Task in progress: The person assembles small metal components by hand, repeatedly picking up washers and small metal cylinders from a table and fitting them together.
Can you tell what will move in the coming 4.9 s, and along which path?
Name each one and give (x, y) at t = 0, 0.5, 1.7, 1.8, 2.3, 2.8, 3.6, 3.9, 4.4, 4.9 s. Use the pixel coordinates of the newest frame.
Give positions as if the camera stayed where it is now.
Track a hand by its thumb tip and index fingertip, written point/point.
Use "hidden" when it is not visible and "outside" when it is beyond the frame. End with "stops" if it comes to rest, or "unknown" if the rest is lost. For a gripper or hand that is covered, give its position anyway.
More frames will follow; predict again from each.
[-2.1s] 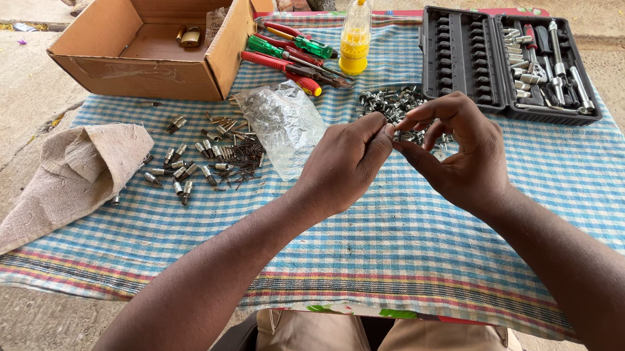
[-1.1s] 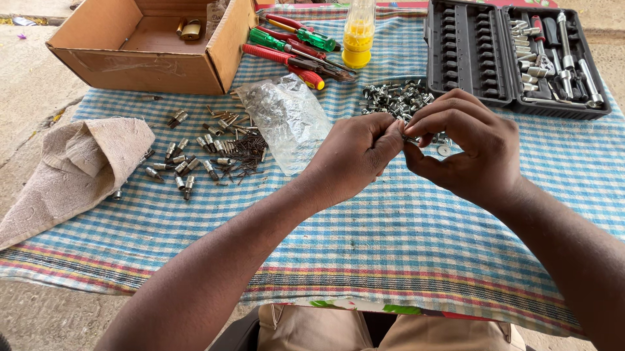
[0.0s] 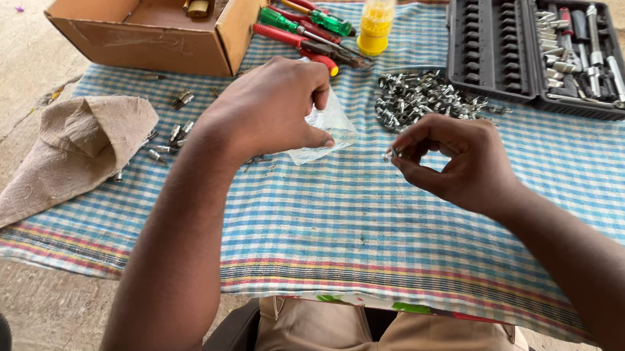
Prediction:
small silver metal fastener: hidden hidden (436, 125) (437, 119) (420, 127) (419, 125) (428, 120) (431, 124) (432, 126) (435, 131)
left hand: (334, 140)/(314, 106) (323, 116)/(315, 105) (412, 171)/(399, 155) (412, 160)/(397, 145) (413, 138)/(409, 124) (398, 129)/(404, 120) (423, 133)/(414, 126) (415, 133)/(415, 123) (424, 132)/(418, 130) (426, 135)/(419, 134)
right hand: (398, 166)/(396, 150) (377, 144)/(377, 131) (444, 119)/(451, 118) (444, 116)/(451, 116) (433, 123)/(422, 127) (422, 134)/(424, 117) (428, 129)/(437, 116) (429, 133)/(433, 112) (429, 136)/(438, 117) (429, 137)/(439, 123)

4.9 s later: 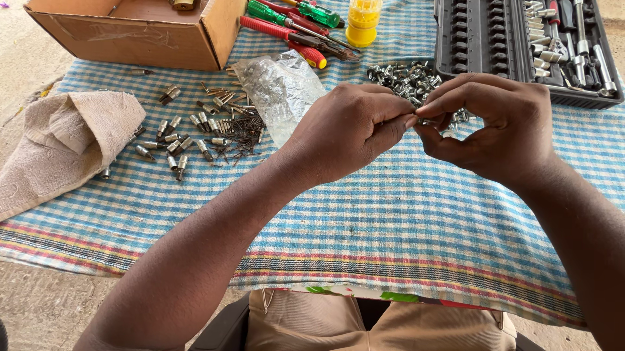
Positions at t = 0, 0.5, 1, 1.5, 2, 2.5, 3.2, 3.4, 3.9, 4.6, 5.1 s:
small silver metal fastener: (421, 120) (423, 120) (424, 117) (397, 118) (413, 114) (411, 116) (407, 106) (407, 107) (409, 112) hidden hidden
left hand: (412, 124)/(405, 123) (412, 126)/(406, 124) (413, 123)/(403, 122) (396, 115)/(400, 102) (400, 121)/(392, 120) (399, 123)/(391, 122) (389, 115)/(391, 108) (389, 115)/(392, 108) (361, 55)/(369, 38) (356, 40)/(321, 74) (388, 125)/(375, 109)
right hand: (416, 126)/(425, 112) (418, 127)/(427, 111) (420, 124)/(428, 111) (417, 120)/(423, 92) (415, 119)/(421, 104) (414, 120)/(416, 110) (411, 121)/(414, 91) (411, 120)/(413, 92) (413, 120)/(413, 107) (411, 91)/(414, 91) (436, 113)/(440, 101)

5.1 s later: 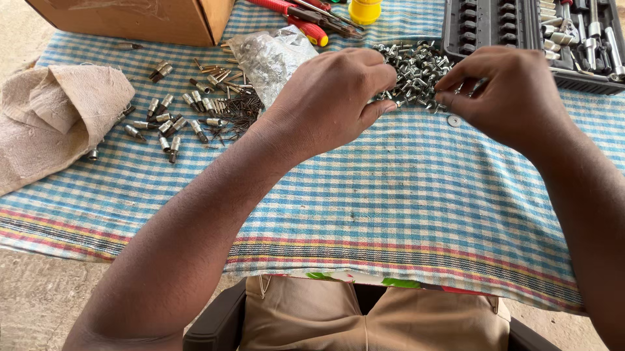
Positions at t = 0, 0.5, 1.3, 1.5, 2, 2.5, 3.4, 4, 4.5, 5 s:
left hand: (394, 108)/(381, 91) (391, 118)/(385, 96) (411, 106)/(410, 93) (417, 113)/(408, 102) (410, 115)/(406, 104) (425, 103)/(401, 114) (421, 103)/(398, 118) (422, 102)/(406, 106) (421, 95)/(400, 115) (418, 92)/(406, 100)
right hand: (442, 98)/(447, 85) (433, 103)/(438, 91) (435, 100)/(423, 95) (433, 106)/(423, 98) (429, 112)/(422, 97) (428, 119)/(430, 95) (424, 112)/(433, 95) (425, 111)/(433, 95) (419, 111)/(431, 94) (420, 111)/(435, 80)

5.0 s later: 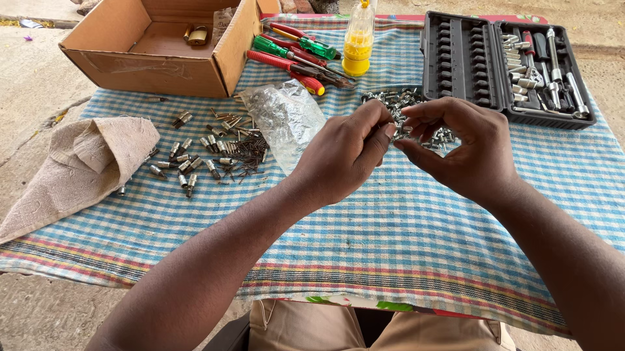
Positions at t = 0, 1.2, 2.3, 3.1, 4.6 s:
small silver metal fastener: (396, 134) (400, 130) (401, 130) (386, 143) hidden
left hand: (394, 128)/(385, 135) (389, 134)/(385, 143) (387, 138)/(386, 129) (329, 59)/(331, 53) (352, 105)/(363, 101)
right hand: (399, 144)/(408, 118) (402, 138)/(406, 126) (411, 133)/(410, 127) (400, 151)/(391, 144) (434, 129)/(442, 121)

